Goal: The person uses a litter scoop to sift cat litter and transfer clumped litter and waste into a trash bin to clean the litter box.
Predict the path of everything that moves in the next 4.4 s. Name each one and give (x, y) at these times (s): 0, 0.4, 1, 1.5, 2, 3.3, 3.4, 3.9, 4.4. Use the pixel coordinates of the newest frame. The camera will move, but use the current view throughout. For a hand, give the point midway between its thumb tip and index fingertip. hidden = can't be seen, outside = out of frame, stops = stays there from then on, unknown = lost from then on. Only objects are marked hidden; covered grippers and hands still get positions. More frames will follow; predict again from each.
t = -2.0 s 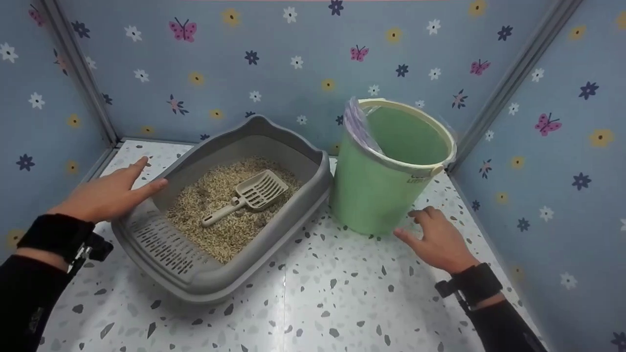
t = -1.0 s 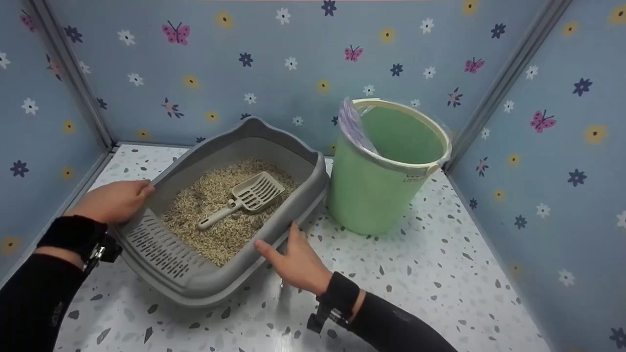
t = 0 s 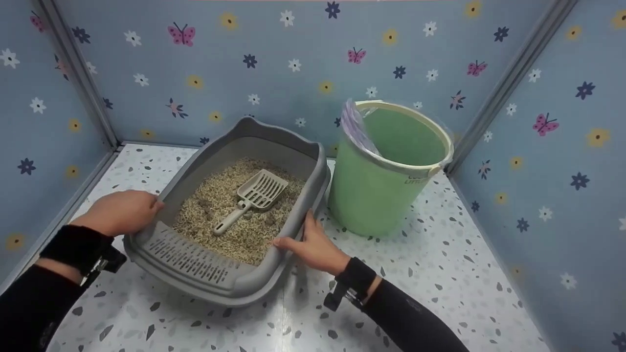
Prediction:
gray plastic litter box: (235, 210) (244, 211) (250, 210) (258, 210) (268, 212) stops
beige slotted litter scoop: (257, 195) (257, 195) (257, 195) (257, 195) (257, 195) (269, 184) (268, 184) (268, 185) (265, 179)
left hand: (152, 207) (162, 219) (176, 226) (186, 234) (199, 242) (200, 205) stops
right hand: (288, 216) (297, 214) (305, 218) (317, 214) (323, 210) (261, 217) (258, 218) (259, 222) (264, 211)

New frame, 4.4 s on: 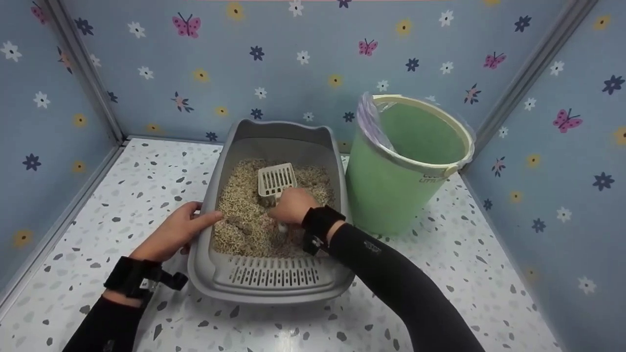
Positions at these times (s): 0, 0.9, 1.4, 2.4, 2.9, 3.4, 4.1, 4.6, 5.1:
beige slotted litter scoop: (278, 184) (282, 179) (308, 199) (330, 210) (329, 213) (324, 213) (311, 211) (299, 221) (298, 222)
right hand: (273, 210) (302, 182) (324, 172) (317, 167) (318, 173) (319, 175) (316, 186) (310, 203) (312, 205)

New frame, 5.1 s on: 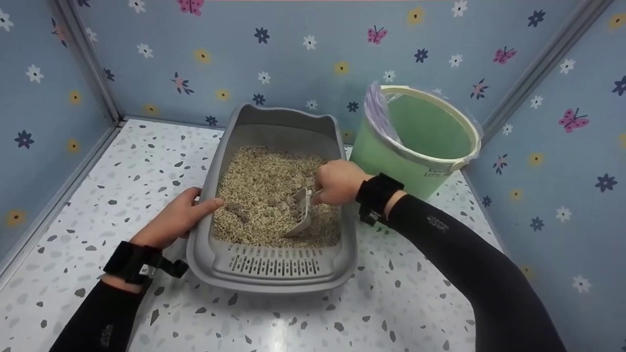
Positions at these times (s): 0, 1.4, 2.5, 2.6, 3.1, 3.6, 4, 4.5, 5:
beige slotted litter scoop: (300, 211) (285, 214) (255, 212) (254, 212) (253, 212) (253, 212) (249, 212) stops
right hand: (314, 195) (301, 205) (270, 210) stops

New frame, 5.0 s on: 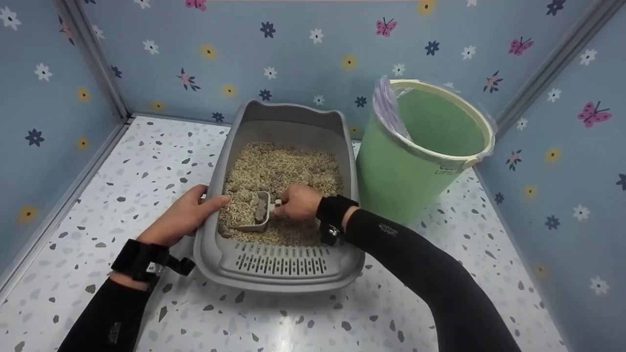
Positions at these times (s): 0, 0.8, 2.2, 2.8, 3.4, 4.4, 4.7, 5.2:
beige slotted litter scoop: (253, 210) (254, 205) (249, 199) (249, 199) (254, 186) (289, 154) (303, 161) (316, 173)
right hand: (275, 207) (273, 200) (276, 197) (277, 195) (282, 191) (319, 173) (331, 181) (339, 190)

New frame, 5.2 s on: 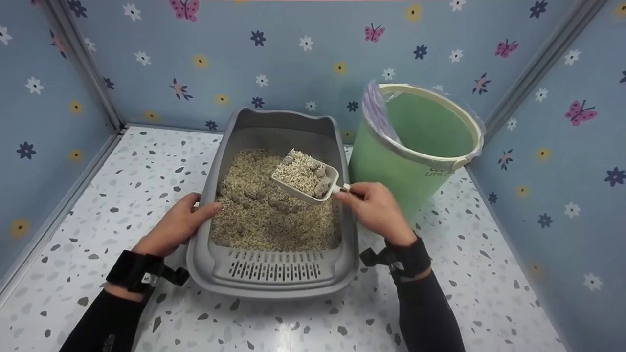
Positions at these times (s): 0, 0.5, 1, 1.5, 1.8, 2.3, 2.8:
beige slotted litter scoop: (308, 178) (316, 181) (315, 191) (306, 196) (307, 195) (315, 195) (305, 194)

